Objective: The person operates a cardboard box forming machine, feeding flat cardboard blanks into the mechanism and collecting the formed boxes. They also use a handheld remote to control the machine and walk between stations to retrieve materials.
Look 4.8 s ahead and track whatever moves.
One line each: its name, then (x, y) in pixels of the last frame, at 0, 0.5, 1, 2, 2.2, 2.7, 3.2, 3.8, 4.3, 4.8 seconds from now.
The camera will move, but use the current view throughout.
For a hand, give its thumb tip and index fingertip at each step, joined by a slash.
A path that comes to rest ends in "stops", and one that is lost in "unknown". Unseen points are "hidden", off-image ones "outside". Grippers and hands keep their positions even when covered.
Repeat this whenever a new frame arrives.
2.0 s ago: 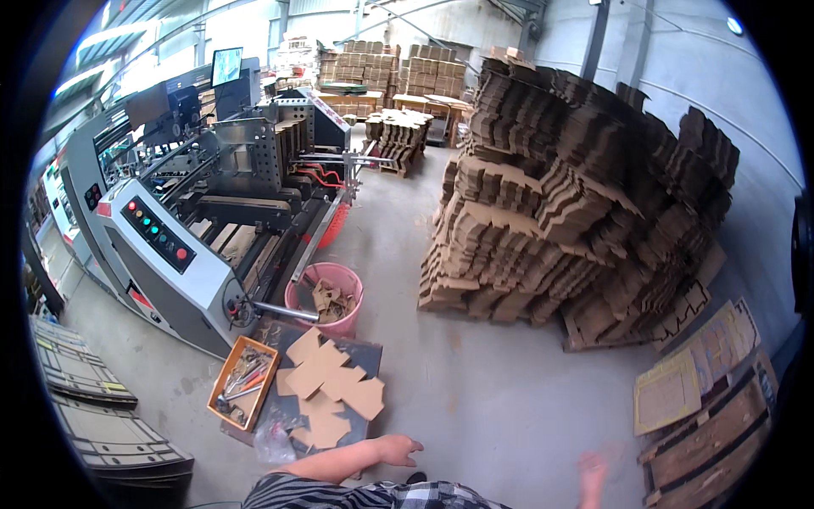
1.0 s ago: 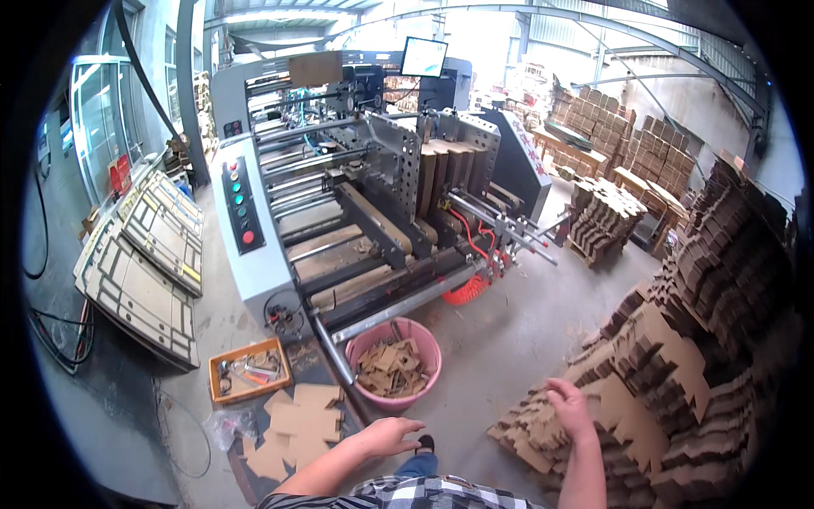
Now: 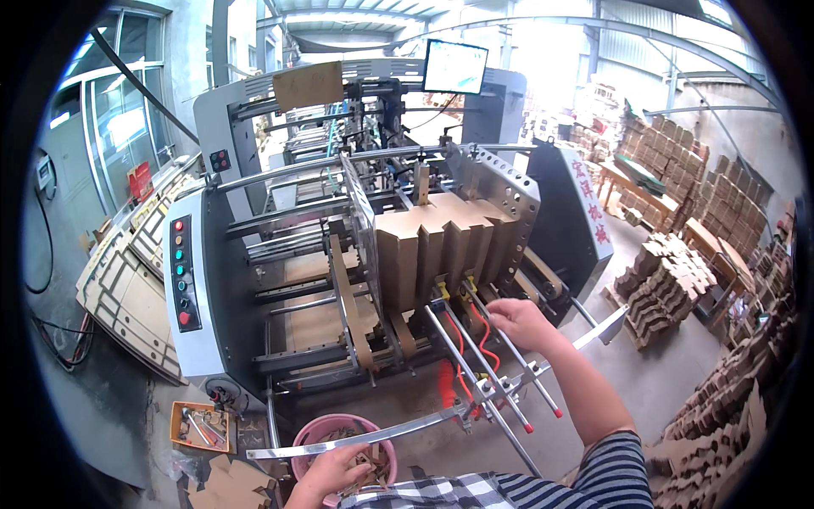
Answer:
left hand: (368, 469)/(366, 447) (360, 415)/(359, 396) (367, 393)/(362, 377) (412, 348)/(418, 333) (377, 379)/(376, 367) (377, 392)/(376, 381) (374, 402)/(373, 392) (371, 398)/(371, 387) (363, 407)/(361, 396) (360, 406)/(357, 397)
right hand: (496, 318)/(493, 309) (417, 225)/(417, 218) (394, 230)/(393, 224) (406, 215)/(406, 211) (455, 224)/(459, 231) (463, 247)/(467, 251) (491, 253)/(492, 253) (455, 288)/(460, 289) (441, 276)/(449, 276) (448, 235)/(455, 241)

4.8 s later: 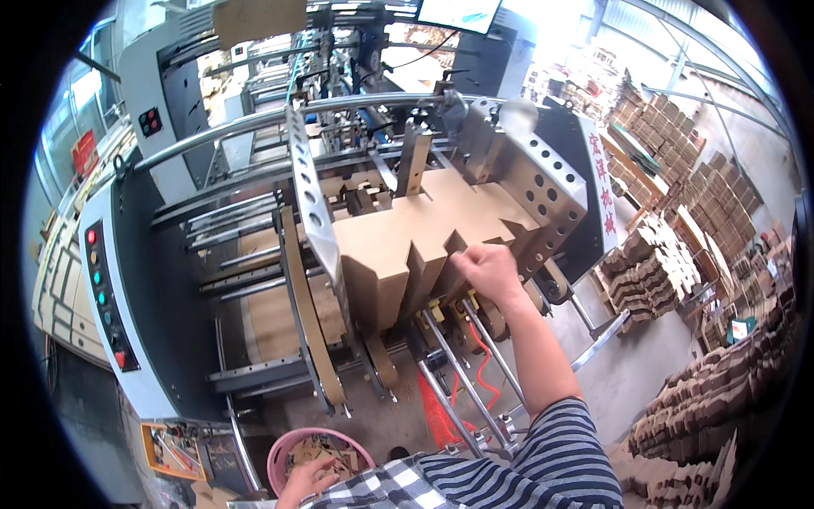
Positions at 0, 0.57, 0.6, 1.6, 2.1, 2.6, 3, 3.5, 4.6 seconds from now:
left hand: (338, 477)/(332, 461) (341, 475)/(336, 458) (341, 476)/(336, 459) (351, 501)/(344, 485) outside/(367, 502) outside outside outside unknown
right hand: (457, 260)/(466, 265) (433, 217)/(440, 211) (430, 217)/(436, 211) (419, 304)/(416, 280) outside outside unknown

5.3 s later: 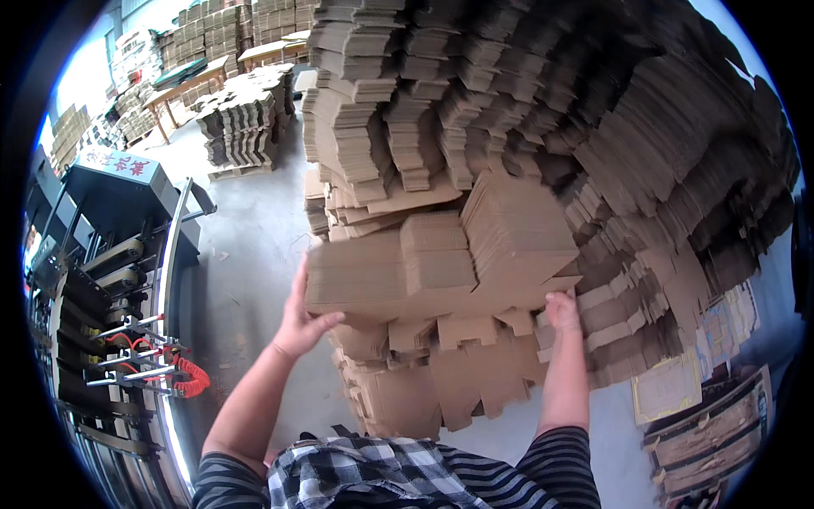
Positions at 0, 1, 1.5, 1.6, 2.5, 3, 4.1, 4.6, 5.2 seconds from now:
bundle of flat cardboard blanks: (439, 265) (436, 274) (434, 295) (432, 315) (353, 362) (104, 370) (43, 323) (42, 318) (50, 334)
left hand: (342, 317)/(302, 254) (343, 327)/(321, 254) (317, 301)/(313, 265) (320, 311)/(321, 299) (325, 334)/(327, 322) (103, 414)/(108, 387) (149, 496)/(153, 494) (155, 488)/(157, 485) (168, 485)/(173, 484)
right hand: (554, 297)/(560, 270) (553, 294)/(559, 254) (565, 280)/(559, 265) (549, 284)/(540, 284) (492, 364)/(471, 354) (242, 347)/(243, 317) (42, 308)/(48, 306) (42, 304)/(50, 304) (46, 306)/(66, 309)

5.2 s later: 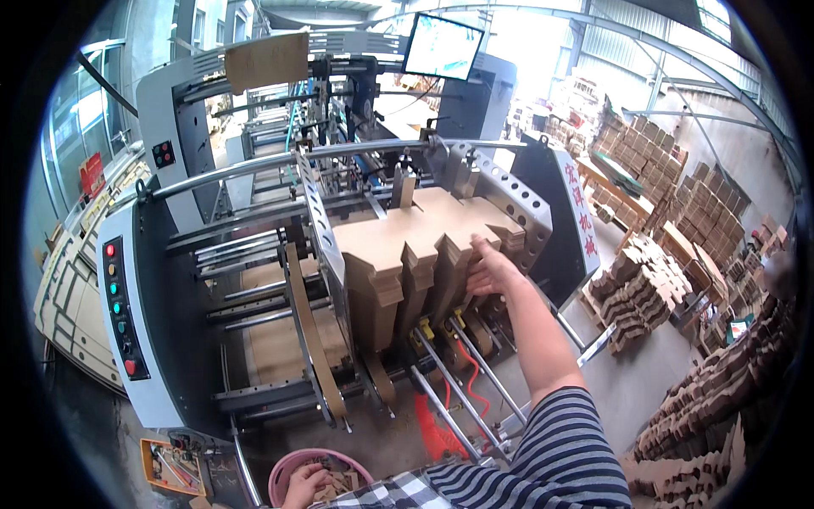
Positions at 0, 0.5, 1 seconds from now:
right hand: (473, 238)/(475, 268) (485, 248)/(473, 247) (416, 284)/(424, 286)

